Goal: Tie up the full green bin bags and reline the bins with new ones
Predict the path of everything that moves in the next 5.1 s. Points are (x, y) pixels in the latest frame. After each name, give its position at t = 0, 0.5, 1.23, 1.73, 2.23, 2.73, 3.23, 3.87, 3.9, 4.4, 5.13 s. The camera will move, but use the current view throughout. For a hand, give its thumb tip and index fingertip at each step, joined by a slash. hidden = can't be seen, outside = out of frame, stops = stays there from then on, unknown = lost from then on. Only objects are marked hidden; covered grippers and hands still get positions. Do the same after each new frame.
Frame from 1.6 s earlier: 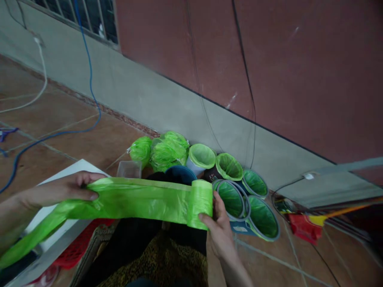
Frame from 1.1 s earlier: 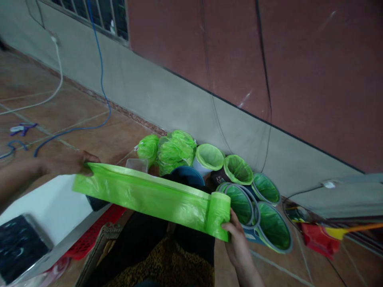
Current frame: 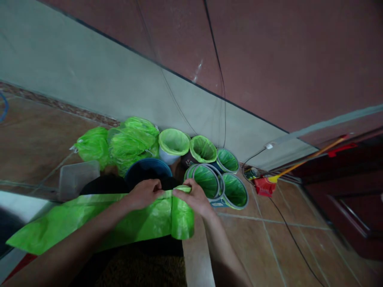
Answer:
roll of green bin bags: (183, 214) (172, 218) (174, 224) (177, 224) (179, 226) (179, 225) (181, 223) stops
green bin bag: (90, 217) (109, 225) (98, 221) (109, 237) (106, 227) (98, 231) (104, 236) (106, 243) (106, 243) (106, 247) (106, 253)
left hand: (164, 192)/(159, 195) (166, 199)/(163, 204) (161, 194)/(159, 205) (165, 209)/(161, 210) (164, 206)/(162, 211) (163, 204)/(163, 208) (165, 230)/(160, 229) (161, 229)/(157, 232) (161, 228)/(156, 232) unknown
right hand: (173, 191)/(180, 186) (168, 188)/(166, 188) (166, 195)/(165, 197) (172, 194)/(167, 195) (171, 201)/(171, 195) (175, 199)/(176, 196) stops

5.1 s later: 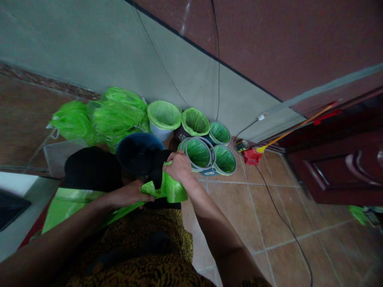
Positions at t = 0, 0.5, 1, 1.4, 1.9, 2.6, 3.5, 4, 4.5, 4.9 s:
roll of green bin bags: (175, 185) (173, 184) (175, 182) (23, 213) outside outside outside outside outside hidden
green bin bag: (105, 211) (100, 218) (70, 229) outside outside hidden (119, 166) (128, 161) (152, 167) (170, 163)
left hand: (156, 200)/(149, 204) (149, 199)/(142, 208) (118, 202)/(122, 202) outside/(5, 231) outside outside (119, 108)/(115, 110) (26, 110)/(16, 108) (75, 116)/(67, 118) (126, 120)/(122, 117)
right hand: (166, 168)/(168, 163) (165, 167)/(167, 162) (163, 164)/(164, 159) outside outside outside (147, 146)/(152, 139) (187, 143)/(185, 144) (153, 145)/(151, 131) (125, 145)/(129, 136)

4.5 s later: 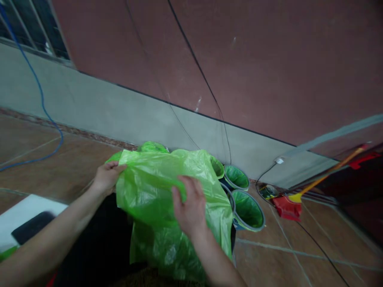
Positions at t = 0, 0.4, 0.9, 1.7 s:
green bin bag: (171, 209) (187, 205) (177, 182) (171, 198)
left hand: (129, 166)/(124, 168) (159, 169)/(156, 167) (162, 190)/(163, 189) (163, 188)/(158, 192)
right hand: (175, 188)/(175, 177) (153, 187)/(156, 179) (167, 175)/(165, 179) (162, 185)/(162, 195)

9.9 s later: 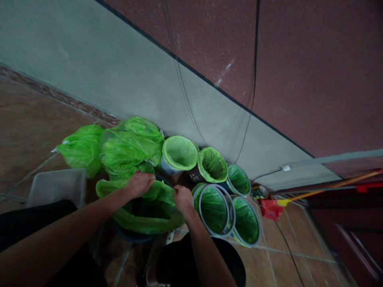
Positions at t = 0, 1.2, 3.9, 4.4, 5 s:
green bin bag: (144, 207) (149, 219) (143, 221) (142, 217) (141, 215)
left hand: (155, 180)/(153, 186) (147, 179)/(146, 181) (151, 185)/(150, 187) (136, 176)/(141, 172) (138, 183)/(143, 171)
right hand: (174, 193)/(171, 191) (158, 201)/(167, 181) (162, 185)/(159, 184) (167, 195)/(170, 186) (171, 187)/(172, 182)

